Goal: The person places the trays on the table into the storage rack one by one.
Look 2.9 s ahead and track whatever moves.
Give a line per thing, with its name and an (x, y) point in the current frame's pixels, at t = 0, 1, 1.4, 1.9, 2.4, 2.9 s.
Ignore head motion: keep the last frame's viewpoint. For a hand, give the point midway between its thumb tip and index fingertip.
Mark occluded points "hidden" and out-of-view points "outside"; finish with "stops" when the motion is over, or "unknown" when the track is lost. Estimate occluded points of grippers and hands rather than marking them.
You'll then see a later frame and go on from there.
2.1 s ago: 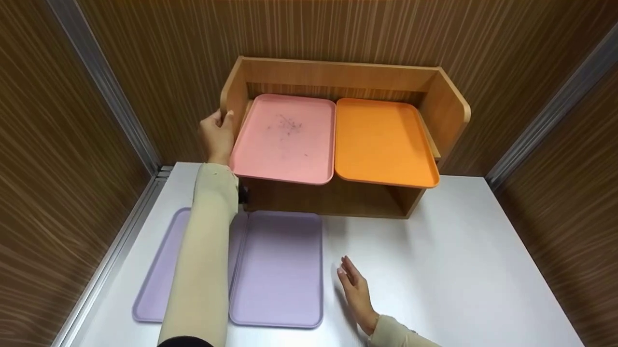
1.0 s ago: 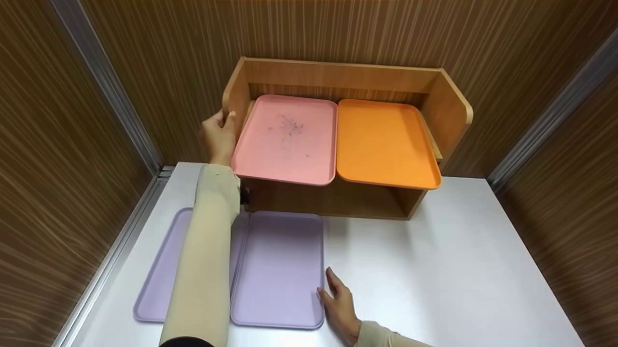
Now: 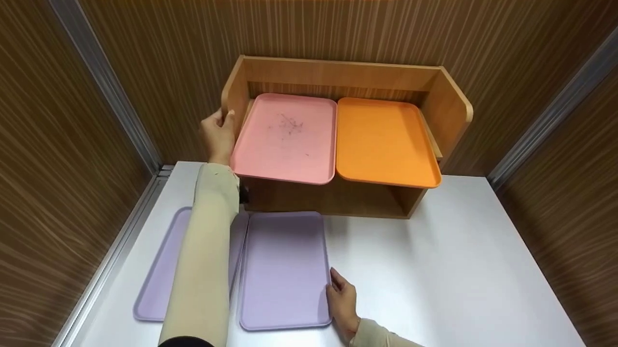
purple plastic tray: (285, 268) (304, 267) (313, 266) (327, 257) (349, 233) hidden
right hand: (335, 275) (354, 266) (363, 263) (378, 256) (401, 237) unknown

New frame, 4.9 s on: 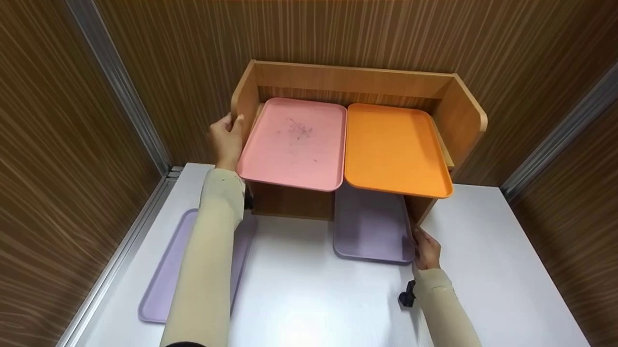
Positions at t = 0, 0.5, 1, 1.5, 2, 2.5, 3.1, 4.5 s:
left hand: (247, 112) (246, 111) (227, 131) (209, 174) (185, 213) (172, 244) (164, 260) (166, 272)
right hand: (421, 225) (428, 222) (447, 206) (464, 187) (489, 145) (486, 122) (481, 119) (479, 122)

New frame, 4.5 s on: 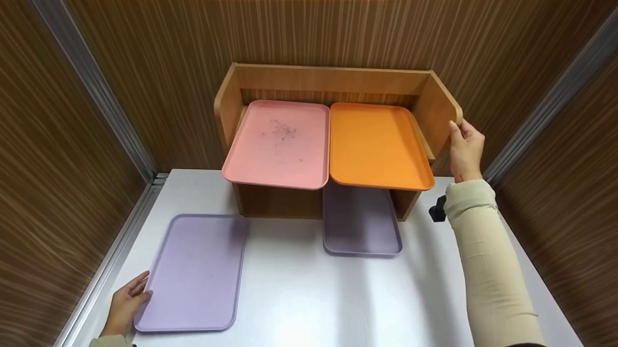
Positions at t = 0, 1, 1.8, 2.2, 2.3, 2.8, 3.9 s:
purple plastic tray: (195, 270) (221, 272) (265, 252) (275, 232) (278, 228) (282, 215) hidden
left hand: (156, 280) (179, 266) (225, 250) (237, 235) (240, 231) (249, 217) unknown

